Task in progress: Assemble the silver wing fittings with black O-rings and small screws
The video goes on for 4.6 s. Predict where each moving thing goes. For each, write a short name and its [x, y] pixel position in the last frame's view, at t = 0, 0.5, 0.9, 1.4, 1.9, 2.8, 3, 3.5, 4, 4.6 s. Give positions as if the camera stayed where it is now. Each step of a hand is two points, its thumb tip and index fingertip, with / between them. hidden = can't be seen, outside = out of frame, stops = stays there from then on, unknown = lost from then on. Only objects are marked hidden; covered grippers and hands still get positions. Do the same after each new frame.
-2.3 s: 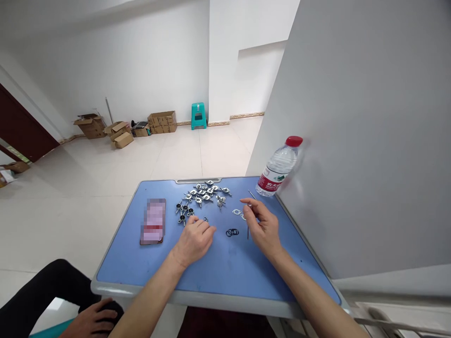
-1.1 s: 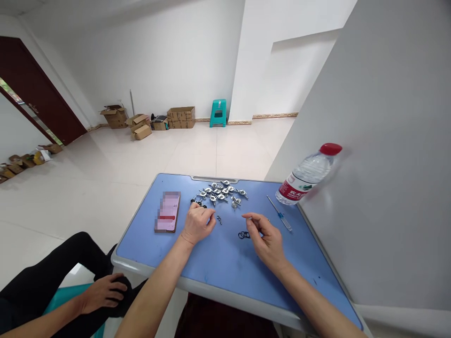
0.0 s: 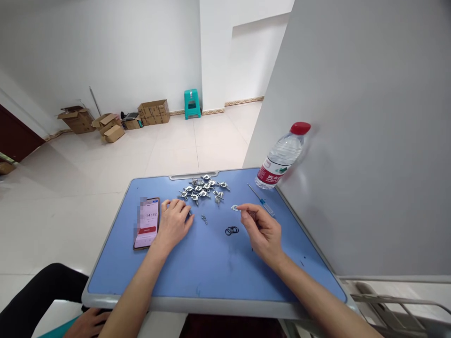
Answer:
silver wing fitting with black centre: [190, 219] [195, 229] [198, 232] [211, 239] stops
small silver metal insert: [218, 198] [218, 198] [218, 198] [218, 198] [218, 198] [218, 198] [218, 198] [219, 200] [220, 216] [223, 223]
small purple-handled screwdriver: [252, 244] [255, 246] [259, 241] hidden hidden hidden hidden hidden [231, 222] [236, 227]
left hand: [191, 213]/[193, 210] [191, 219]/[195, 219] [199, 230]/[204, 230] [214, 238]/[214, 234] [199, 227]/[192, 243] [210, 241]/[215, 240] [206, 234]/[208, 235] [201, 231]/[205, 237] [204, 236]/[208, 236] [212, 243]/[213, 241]
right hand: [244, 214]/[237, 211] [247, 215]/[240, 213] [252, 211]/[245, 209] [257, 197]/[250, 194] [238, 206]/[236, 208] [235, 206]/[231, 206] [223, 204]/[226, 205] [223, 204]/[223, 206] [226, 219]/[225, 220] [230, 224]/[230, 228]

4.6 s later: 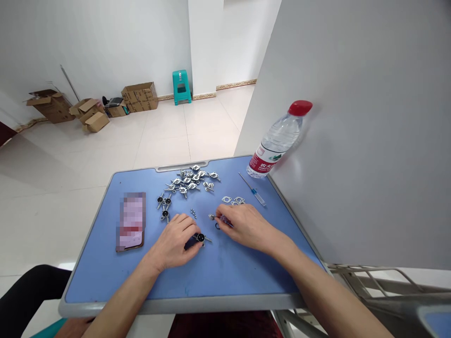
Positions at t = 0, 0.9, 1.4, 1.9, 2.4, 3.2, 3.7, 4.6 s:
small silver metal insert: [212, 217] [202, 237] stops
black rubber O-ring: hidden hidden hidden hidden hidden [224, 222] [224, 221] [206, 222]
small purple-handled screwdriver: [225, 221] [217, 230] [213, 235] hidden hidden hidden hidden hidden
left hand: [200, 240]/[201, 238] [202, 240]/[201, 240] [203, 241]/[199, 239] [201, 240]/[198, 237] [197, 232]/[195, 236] [192, 228]/[188, 240] [191, 228]/[187, 240] [193, 228]/[191, 236]
right hand: [218, 218]/[219, 222] [217, 230]/[208, 237] [209, 232]/[205, 235] [226, 208]/[220, 209] [231, 216]/[227, 216] [227, 219]/[224, 217] [228, 219]/[228, 223] [207, 219]/[208, 225]

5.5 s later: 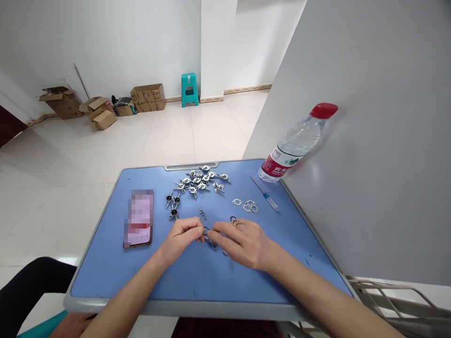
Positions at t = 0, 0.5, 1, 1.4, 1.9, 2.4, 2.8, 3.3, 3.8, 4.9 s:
black rubber O-ring: [206, 231] [208, 235] [210, 238] stops
flat silver oval ring plate: [237, 202] [237, 202] [237, 202] [237, 202] [237, 202] [237, 202] [237, 202] [237, 202] [237, 202] [221, 220]
small purple-handled screwdriver: hidden [230, 228] [227, 241] [235, 240] [233, 244] hidden hidden hidden hidden hidden
left hand: [204, 229]/[200, 244] [211, 243]/[206, 235] [209, 242]/[206, 235] [208, 241]/[207, 237] [210, 243]/[209, 240] [208, 240]/[211, 235] [209, 242]/[211, 239] [208, 241]/[206, 242] [204, 232]/[198, 242] [207, 232]/[210, 233]
right hand: [223, 234]/[210, 236] [221, 223]/[216, 227] [220, 234]/[216, 239] [221, 233]/[220, 238] [230, 242]/[220, 250] [232, 236]/[220, 241] [234, 237]/[225, 244] [232, 232]/[226, 238] [247, 195]/[243, 195] [224, 213]/[218, 216]

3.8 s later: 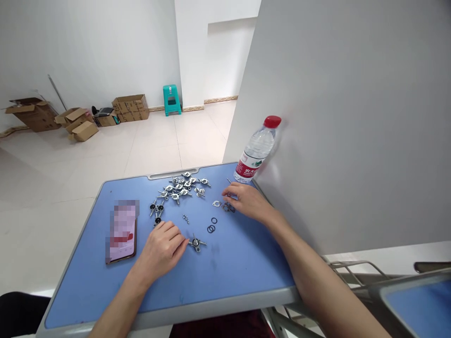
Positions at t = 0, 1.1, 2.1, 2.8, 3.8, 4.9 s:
flat silver oval ring plate: [216, 204] [200, 223] [187, 234] [186, 227] [195, 241] [197, 241]
small purple-handled screwdriver: hidden hidden [201, 236] hidden hidden [210, 247]
left hand: [186, 237]/[181, 248] [187, 236]/[191, 236] [184, 230]/[180, 242] [183, 226]/[180, 241] [194, 246]/[194, 235] [194, 245]/[193, 244]
right hand: [225, 198]/[222, 198] [202, 216]/[198, 220] [191, 235]/[195, 242] [199, 227]/[194, 231] [208, 234]/[211, 244] [212, 244]/[214, 247]

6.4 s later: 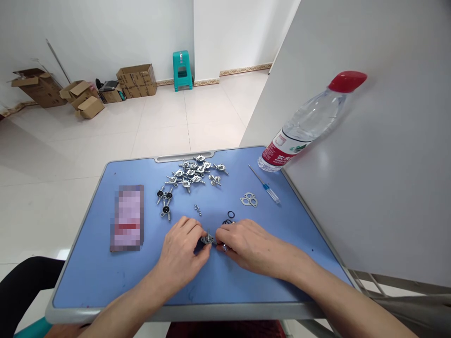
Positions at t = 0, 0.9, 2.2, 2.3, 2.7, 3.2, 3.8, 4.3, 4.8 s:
tiny silver screw: hidden hidden hidden hidden hidden [198, 213] [208, 217] [217, 221] [213, 240]
small purple-handled screwdriver: [223, 248] [226, 249] hidden hidden hidden hidden [211, 224] [228, 223] [222, 244]
right hand: [226, 242]/[228, 250] [229, 247]/[228, 252] [208, 215]/[201, 216] [209, 214]/[202, 216] [208, 215]/[205, 220] [209, 217]/[199, 220] [217, 214]/[215, 222] [228, 222]/[217, 223] [230, 240]/[219, 244]

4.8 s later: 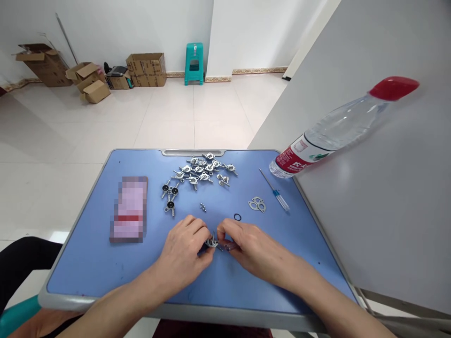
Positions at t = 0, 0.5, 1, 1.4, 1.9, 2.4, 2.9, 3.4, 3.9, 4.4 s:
small purple-handled screwdriver: [228, 246] [229, 247] [229, 245] [230, 248] [230, 254] [227, 260] [240, 263] [236, 265] [234, 244] [233, 240]
right hand: [236, 243]/[225, 246] [231, 242]/[220, 244] [227, 243]/[219, 246] [229, 245]/[218, 248] [238, 243]/[223, 250] [235, 245]/[221, 256] [243, 245]/[225, 254] [241, 249]/[228, 257] [222, 239]/[222, 246] [223, 239]/[217, 246]

